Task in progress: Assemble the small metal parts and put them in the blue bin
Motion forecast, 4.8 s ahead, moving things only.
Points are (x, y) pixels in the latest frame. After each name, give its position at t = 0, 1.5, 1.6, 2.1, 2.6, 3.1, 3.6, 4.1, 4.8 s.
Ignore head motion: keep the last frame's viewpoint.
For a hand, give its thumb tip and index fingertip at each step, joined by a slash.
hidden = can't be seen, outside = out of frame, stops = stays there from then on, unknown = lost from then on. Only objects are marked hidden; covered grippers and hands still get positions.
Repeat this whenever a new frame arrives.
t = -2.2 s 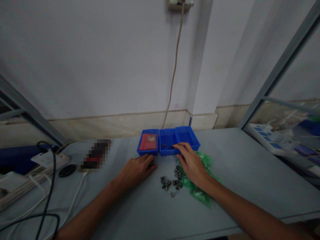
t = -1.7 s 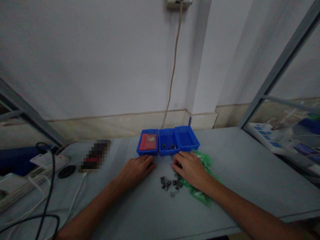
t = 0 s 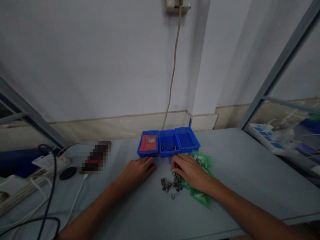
small metal part: (173, 167) (180, 153) (180, 153) (174, 157) (172, 160) (176, 151) (181, 150) (174, 155) (175, 153)
right hand: (174, 170)/(174, 169) (179, 148)/(180, 160) (179, 148)/(181, 160) (174, 157)/(176, 156) (170, 163)/(174, 160) (178, 149)/(177, 154) (181, 146)/(181, 154) (173, 156)/(175, 155) (175, 152)/(175, 153)

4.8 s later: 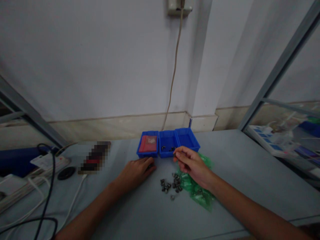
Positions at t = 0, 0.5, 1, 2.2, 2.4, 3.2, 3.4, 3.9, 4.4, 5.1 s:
small metal part: hidden hidden hidden hidden hidden hidden hidden hidden (176, 160) (179, 152)
right hand: (176, 153)/(175, 154) (181, 150)/(179, 149) (177, 154)/(175, 148) (181, 150)/(178, 150) (176, 154)/(176, 149) (177, 152)/(176, 146) (179, 153)/(177, 145) (171, 175)/(170, 176) (175, 160)/(175, 166) (179, 150)/(178, 152)

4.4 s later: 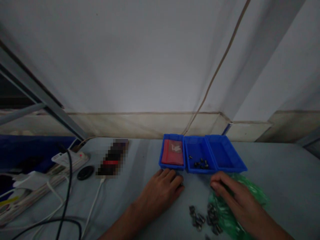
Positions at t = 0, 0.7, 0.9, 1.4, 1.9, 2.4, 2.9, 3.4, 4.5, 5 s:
small metal part: (211, 183) (221, 176) (223, 180) (220, 175) (216, 173) (225, 176) (219, 178) (225, 179) (213, 185) (231, 182)
left hand: (183, 188)/(181, 186) (182, 189)/(183, 185) (182, 189)/(184, 184) (182, 187)/(184, 183) (188, 186)/(185, 182) (184, 187)/(181, 184) (186, 186)/(182, 181) (185, 187)/(181, 179) stops
right hand: (212, 184)/(210, 190) (222, 173)/(216, 174) (222, 176)/(216, 175) (222, 175)/(214, 171) (219, 175)/(213, 167) (224, 172)/(218, 170) (221, 179)/(215, 174) (227, 176)/(220, 180) (213, 189)/(214, 189) (232, 173)/(226, 182)

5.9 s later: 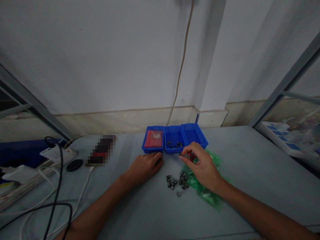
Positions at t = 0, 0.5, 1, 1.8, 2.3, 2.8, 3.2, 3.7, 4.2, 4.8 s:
small metal part: (181, 155) (183, 149) (180, 149) (184, 148) (182, 151) (184, 147) (180, 151) hidden hidden hidden
small metal part: hidden hidden hidden hidden hidden hidden hidden hidden (174, 178) (177, 157)
left hand: (162, 162)/(160, 162) (161, 163)/(160, 161) (161, 163)/(160, 162) (161, 163)/(160, 162) (161, 163)/(160, 162) (161, 163)/(160, 163) (161, 163)/(160, 162) (161, 163)/(160, 162) (162, 165)/(160, 162) (166, 179)/(172, 178)
right hand: (180, 156)/(181, 157) (184, 147)/(181, 149) (180, 152)/(179, 147) (185, 147)/(182, 148) (181, 153)/(181, 150) (186, 144)/(186, 146) (181, 152)/(180, 153) (173, 185)/(173, 181) (175, 183)/(176, 179) (178, 160)/(177, 159)

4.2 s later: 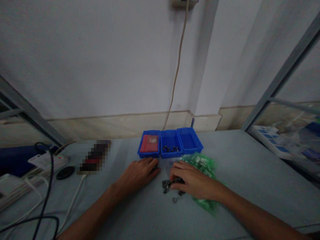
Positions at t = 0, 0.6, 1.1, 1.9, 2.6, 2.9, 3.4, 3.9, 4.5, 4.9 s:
small metal part: (171, 183) (174, 162) (175, 160) (176, 159) (176, 159) (177, 157) (177, 157) (177, 156) (180, 151) (183, 149)
left hand: (159, 170)/(157, 167) (163, 184)/(169, 183) (163, 175)/(164, 176) (169, 185)/(171, 184) (165, 178)/(165, 178) (165, 188)/(171, 184) (168, 183)/(167, 183) (170, 192)/(171, 188) (171, 191)/(168, 185) (170, 184)/(169, 184)
right hand: (172, 188)/(173, 185) (175, 165)/(173, 163) (175, 161)/(178, 161) (175, 159)/(179, 160) (175, 159)/(178, 159) (176, 158)/(179, 157) (176, 157)/(179, 157) (177, 156)/(179, 157) (180, 151)/(182, 154) (181, 149)/(184, 152)

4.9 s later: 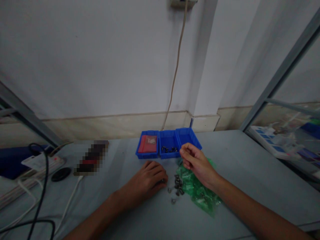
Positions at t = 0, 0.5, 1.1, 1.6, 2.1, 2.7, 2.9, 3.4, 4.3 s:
small metal part: (181, 149) (184, 154) (185, 156) (185, 157) (179, 152) (177, 154) stops
bunch of small metal parts: (162, 181) (161, 178) (158, 175) hidden hidden hidden hidden (154, 169) (155, 168)
left hand: (168, 185)/(167, 185) (166, 179)/(166, 179) (164, 179)/(167, 174) (158, 168)/(158, 169) (158, 169)/(157, 166) (157, 168)/(155, 167) (158, 168)/(155, 167) (156, 172)/(155, 169) (158, 170)/(158, 166)
right hand: (180, 150)/(182, 153) (182, 148)/(183, 156) (183, 147)/(185, 160) (182, 148)/(184, 162) (180, 150)/(181, 156) (177, 152)/(177, 157) (178, 152)/(177, 157) (178, 153)/(177, 156) (177, 153)/(175, 155)

